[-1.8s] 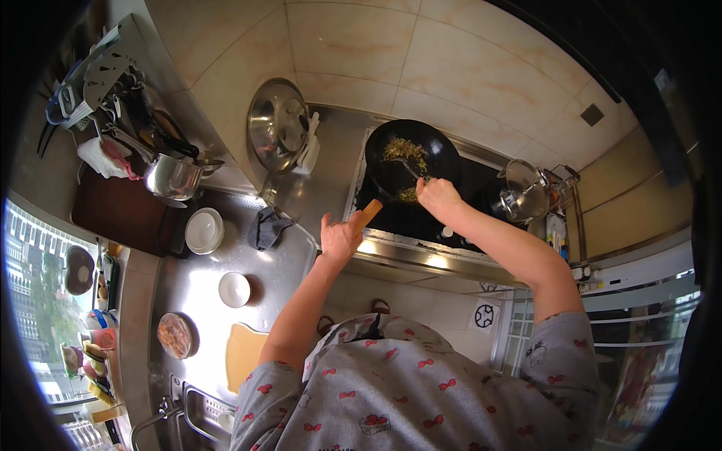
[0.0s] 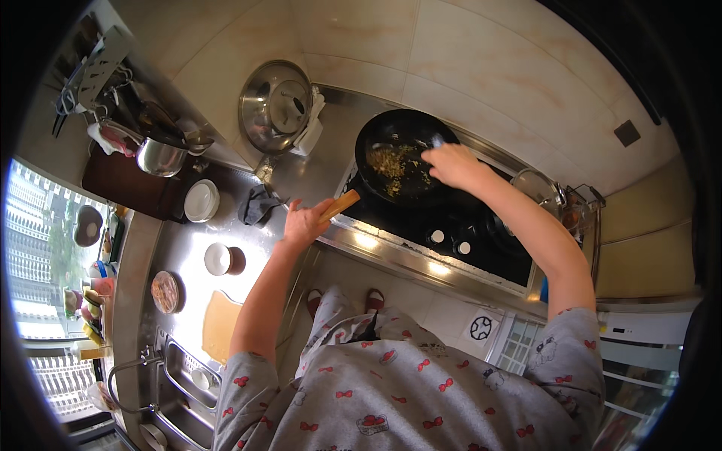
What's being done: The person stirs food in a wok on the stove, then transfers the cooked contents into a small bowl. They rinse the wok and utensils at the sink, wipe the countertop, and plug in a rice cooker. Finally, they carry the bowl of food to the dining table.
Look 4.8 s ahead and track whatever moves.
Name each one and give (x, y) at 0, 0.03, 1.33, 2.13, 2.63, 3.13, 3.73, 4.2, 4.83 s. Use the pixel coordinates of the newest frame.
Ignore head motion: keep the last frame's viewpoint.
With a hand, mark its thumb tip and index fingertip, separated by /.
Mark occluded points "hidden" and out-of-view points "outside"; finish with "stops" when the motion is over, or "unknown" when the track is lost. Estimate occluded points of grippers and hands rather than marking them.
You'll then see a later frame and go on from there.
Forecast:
metal spatula: (431, 151) (429, 163) (416, 165) (433, 187) (455, 144) (429, 182) (407, 175) (431, 184) (444, 154)
chopped stir-fry food: (397, 167) (395, 168) (390, 147) (384, 161) (398, 159) (389, 177) (392, 157) (396, 161) (391, 152)
right hand: (441, 168)/(436, 162) (443, 175)/(439, 167) (444, 199)/(435, 180) (464, 206)/(459, 198) (465, 157)/(468, 156) (465, 197)/(460, 185) (436, 201)/(436, 191) (458, 200)/(457, 197) (472, 167)/(476, 171)

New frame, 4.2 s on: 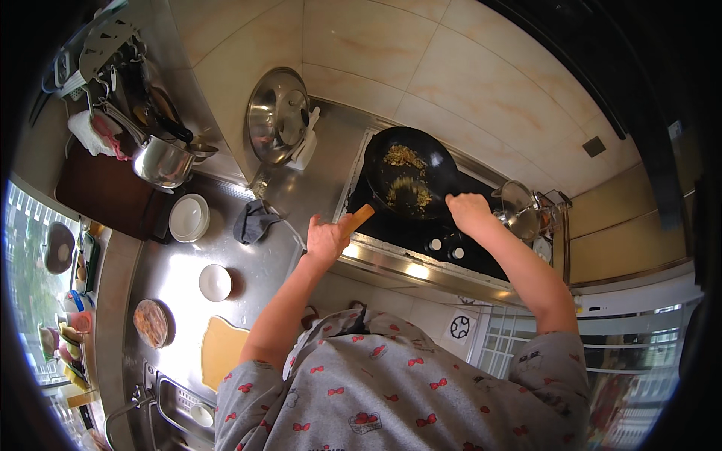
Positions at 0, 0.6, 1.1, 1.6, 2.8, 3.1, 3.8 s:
metal spatula: (434, 196) (440, 169) (420, 158) (438, 206) (462, 188) (431, 172) (445, 195)
chopped stir-fry food: (405, 176) (393, 167) (388, 165) (402, 191) (402, 173) (393, 172) (403, 186)
right hand: (460, 209)/(458, 206) (466, 179)/(469, 182) (445, 172)/(441, 167) (480, 218)/(469, 206) (476, 182)/(482, 187) (457, 173)/(466, 176) (486, 206)/(478, 196)

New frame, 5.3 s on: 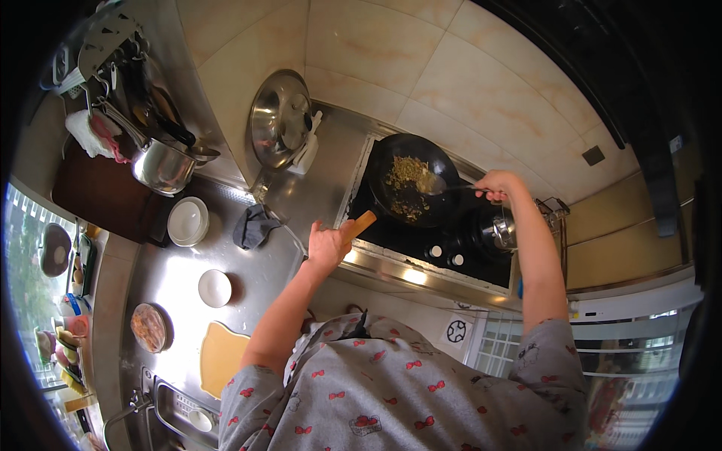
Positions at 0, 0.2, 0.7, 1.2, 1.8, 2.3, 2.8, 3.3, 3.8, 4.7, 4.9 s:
metal spatula: (455, 187) (431, 179) (424, 183) (446, 193) (446, 189) (444, 213) (463, 189) (438, 162) (458, 210) (369, 218) (284, 262)
chopped stir-fry food: (407, 180) (395, 176) (391, 191) (407, 194) (412, 189) (409, 188) (409, 174) (395, 182) (411, 200) (407, 187) (407, 187)
left hand: (345, 243)/(350, 221) (342, 241)/(347, 220) (342, 241)/(348, 221) (341, 242)/(348, 220) (342, 241)/(348, 220) (342, 241)/(347, 220) (344, 242)/(350, 221) (344, 242)/(349, 220) (341, 241)/(347, 219) (229, 308)/(231, 305) (212, 312)/(215, 310)
right hand: (476, 188)/(480, 194) (457, 182)/(465, 186) (451, 198)/(445, 187) (460, 216)/(458, 208) (457, 209)/(457, 205) (470, 217)/(469, 213) (479, 187)/(484, 195) (456, 175)/(458, 176) (487, 222)/(478, 214) (416, 226)/(418, 201) (357, 256)/(349, 234)

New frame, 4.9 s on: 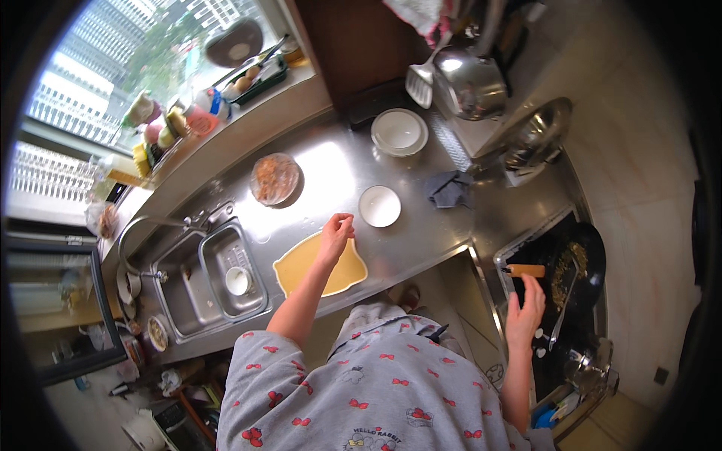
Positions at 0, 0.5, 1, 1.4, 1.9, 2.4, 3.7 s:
metal spatula: (563, 308) (563, 308) hidden hidden hidden hidden (618, 386)
small white bowl: (398, 131) (395, 130) (387, 128) (218, 258) (186, 283) (209, 256) (585, 251)
chrome faucet lever: (223, 211) (223, 211) (223, 211) (223, 211) (218, 205) (197, 212) hidden
left hand: (350, 219)/(351, 218) (338, 285)/(340, 278) (271, 275)/(272, 263) (221, 273)/(222, 258) (191, 294)/(190, 291) (210, 272)/(207, 261) (575, 250)/(568, 228)
right hand: (515, 295)/(526, 276) (415, 136)/(425, 133) (411, 127)/(418, 121) (228, 238)/(230, 229) (215, 213)/(222, 208) (228, 243)/(227, 232) (564, 363)/(567, 354)

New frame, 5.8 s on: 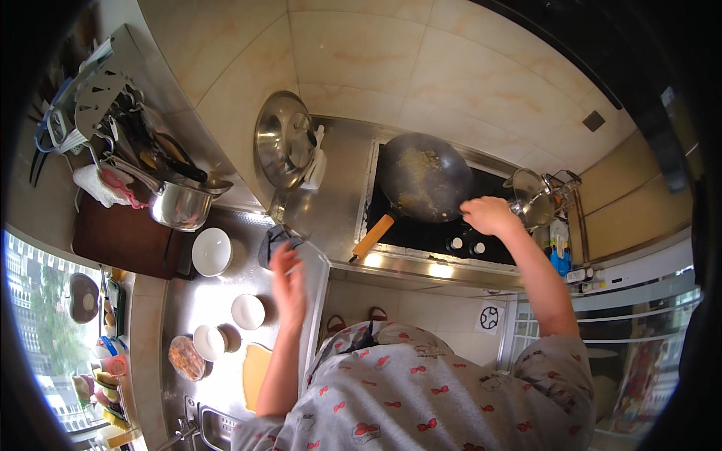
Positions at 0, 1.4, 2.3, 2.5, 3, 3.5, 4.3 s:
metal spatula: (453, 210) (447, 203) (452, 199) (451, 193) (459, 208) (470, 179) (450, 196)
chopped stir-fry food: (416, 175) (411, 186) (414, 181) (416, 182) (412, 182) (414, 172) (410, 192)
left hand: (300, 268)/(285, 249) (359, 247)/(363, 225) stops
right hand: (468, 213)/(469, 210) (466, 213)/(462, 203) (476, 206)/(471, 201) (471, 205)/(470, 205) (478, 217)/(475, 210) (483, 176)/(486, 182) (477, 208)/(468, 197)

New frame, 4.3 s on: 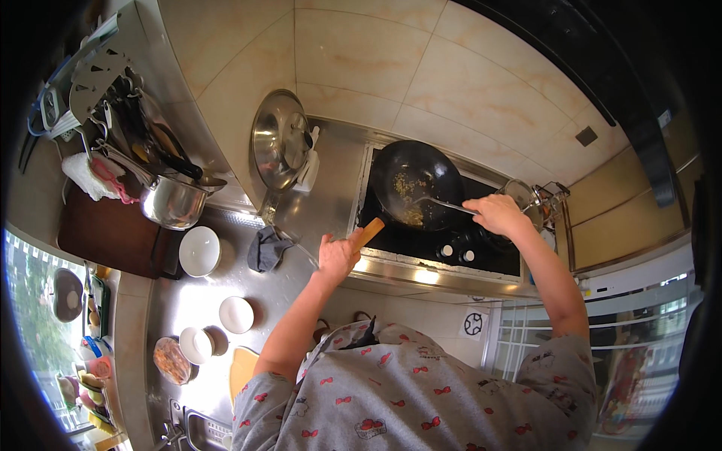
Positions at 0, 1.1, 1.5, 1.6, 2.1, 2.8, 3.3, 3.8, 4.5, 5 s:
metal spatula: (447, 205) (417, 209) (428, 185) (419, 198) (444, 182) (435, 187) (422, 227) (422, 227) (436, 215) (440, 237)
chopped stir-fry food: (410, 200) (409, 186) (411, 184) (409, 190) (409, 184) (405, 191) stops
left hand: (354, 252)/(359, 228) (350, 253)/(356, 227) (348, 251)/(355, 227) (347, 252)/(354, 228) (351, 254)/(357, 229) (349, 254)/(356, 230) (351, 256)/(354, 232) (371, 268)/(364, 243) (387, 253)/(381, 254) (386, 254)/(382, 252)
right hand: (474, 219)/(465, 207) (442, 243)/(438, 224) (443, 213)/(441, 201) (445, 221)/(440, 210) (461, 204)/(459, 200) (449, 216)/(449, 203) (447, 238)/(448, 233) (440, 248)/(443, 251) (450, 261)/(451, 245) (449, 282)/(453, 267)

